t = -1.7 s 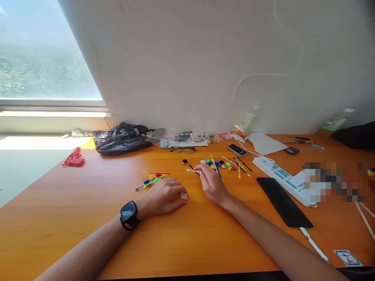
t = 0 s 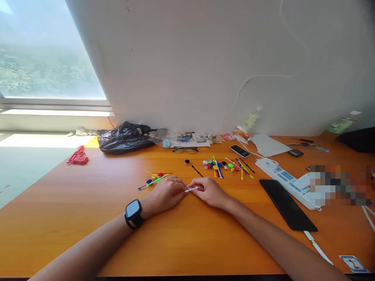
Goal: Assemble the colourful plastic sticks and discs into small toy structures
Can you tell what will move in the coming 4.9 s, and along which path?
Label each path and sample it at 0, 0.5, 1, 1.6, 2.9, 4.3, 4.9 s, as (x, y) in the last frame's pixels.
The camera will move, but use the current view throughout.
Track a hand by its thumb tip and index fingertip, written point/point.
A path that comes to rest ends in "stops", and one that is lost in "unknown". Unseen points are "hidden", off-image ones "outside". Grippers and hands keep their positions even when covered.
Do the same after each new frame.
white plastic stick: (193, 189) (193, 190) (193, 191) (192, 179) (188, 178) (189, 186) (189, 186)
left hand: (185, 190)/(186, 196) (185, 193)/(187, 194) (187, 195)/(187, 188) (187, 191)/(187, 189) (190, 186)/(190, 183) (192, 190)/(193, 189) (188, 188)/(191, 188)
right hand: (191, 189)/(188, 190) (192, 190)/(188, 189) (191, 190)/(187, 189) (192, 186)/(192, 183) (195, 178)/(195, 180) (189, 189)/(194, 194) (189, 189)/(193, 194)

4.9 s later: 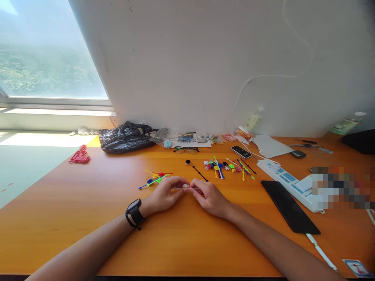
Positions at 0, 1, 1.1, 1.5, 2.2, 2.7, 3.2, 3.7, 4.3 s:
white plastic stick: (189, 187) (190, 185) (190, 185) (190, 185) (184, 180) (184, 188) (180, 183) (176, 177) hidden
left hand: (188, 188)/(192, 188) (186, 188)/(193, 186) (186, 188)/(192, 187) (187, 187)/(191, 185) (183, 184)/(185, 181) (179, 189)/(184, 190) (179, 191)/(181, 194) (172, 182)/(180, 187) (176, 177)/(182, 176)
right hand: (190, 189)/(194, 195) (192, 189)/(192, 193) (193, 189)/(192, 194) (193, 187)/(191, 190) (198, 178)/(193, 178) (192, 196)/(196, 189) (201, 188)/(196, 187) (205, 196)/(204, 198) (200, 179)/(205, 190)

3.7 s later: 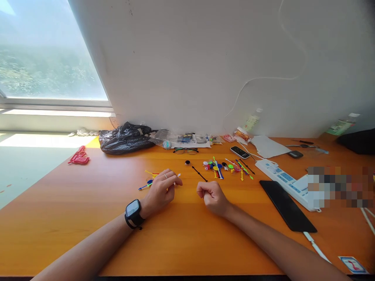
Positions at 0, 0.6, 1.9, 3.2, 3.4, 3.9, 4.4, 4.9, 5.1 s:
white plastic stick: (176, 177) hidden hidden (168, 178) stops
black plastic stick: (199, 173) (199, 173) (199, 173) (197, 163) (188, 157) (182, 160) (192, 177) (198, 181) (200, 182)
black plastic disc: (187, 162) (187, 162) (187, 162) (187, 162) (187, 162) (187, 169) (194, 188) stops
left hand: (172, 182)/(180, 188) (176, 177)/(182, 176) (179, 180)/(183, 174) (195, 209)/(201, 210) (199, 220)/(206, 215) (195, 209)/(200, 209) (190, 197)/(183, 204) (186, 187)/(194, 186) (186, 189)/(192, 189)
right hand: (204, 197)/(204, 198) (200, 179)/(205, 190) (200, 179)/(195, 177) (204, 165)/(202, 166) (195, 161)/(194, 163) (188, 165)/(188, 168) (197, 179)/(197, 183) (197, 182)/(198, 186) (196, 183)/(198, 187)

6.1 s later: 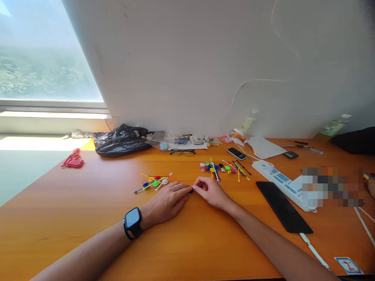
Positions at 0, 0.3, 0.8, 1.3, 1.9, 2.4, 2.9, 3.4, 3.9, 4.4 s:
black plastic stick: hidden hidden hidden hidden (186, 192) (187, 186) (185, 182) (182, 180) (157, 154) (161, 172)
black plastic disc: (191, 191) (191, 191) (190, 191) (190, 190) (189, 190) (186, 186) (184, 182) (181, 178) (156, 154) (160, 172)
left hand: (186, 197)/(196, 191) (185, 199)/(197, 191) (186, 199)/(193, 195) (186, 200)/(195, 187) (187, 195)/(190, 186) (186, 190)/(187, 187) (183, 186)/(182, 181) (183, 185)/(182, 176) (158, 157)/(158, 154) (161, 173)/(167, 172)
right hand: (193, 187)/(195, 190) (192, 187)/(195, 190) (192, 188)/(193, 191) (193, 189)/(193, 190) (193, 188)/(195, 190) (197, 180)/(194, 177) (215, 166)/(216, 193) (206, 170)/(206, 193) (202, 172)/(202, 194) (201, 173)/(200, 195)

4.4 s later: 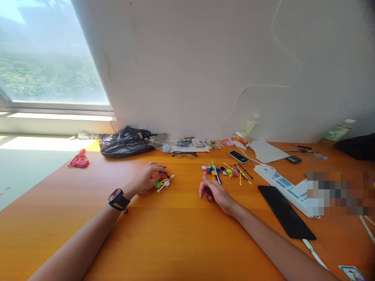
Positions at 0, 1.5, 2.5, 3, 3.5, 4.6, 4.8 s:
clear plastic bag: (199, 143) (199, 143) (199, 143) (196, 142) (188, 135) (186, 174) (188, 178)
left hand: (164, 174)/(169, 174) (173, 184)/(174, 184) (155, 162)/(159, 170) (138, 153)/(145, 163) (137, 154)/(144, 160) (173, 170)/(170, 174) (176, 175)/(172, 179)
right hand: (203, 176)/(201, 198) (201, 178)/(200, 199) (190, 183)/(188, 185) (185, 149)/(183, 151) (191, 136)/(188, 133) (204, 175)/(204, 178) (200, 180)/(200, 177)

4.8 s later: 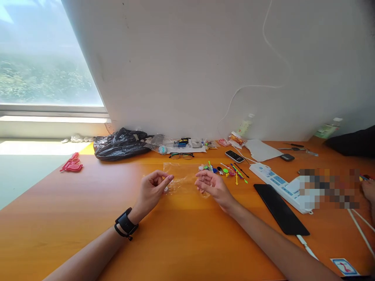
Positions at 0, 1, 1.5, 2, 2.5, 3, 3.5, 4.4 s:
clear plastic bag: (184, 179) (183, 187) (187, 174) (183, 171) (187, 167) (182, 150) (180, 148) (189, 153)
left hand: (172, 176)/(169, 180) (170, 172)/(169, 180) (178, 177)/(173, 183) (173, 172)/(169, 177) (185, 181)/(179, 149) (199, 168)/(189, 122) (189, 167)/(180, 128) (185, 167)/(193, 134)
right hand: (197, 181)/(197, 177) (200, 177)/(200, 183) (205, 171)/(204, 175) (198, 178)/(199, 182) (196, 173)/(198, 179) (188, 141)/(191, 151) (185, 142)/(186, 142) (195, 126)/(175, 151)

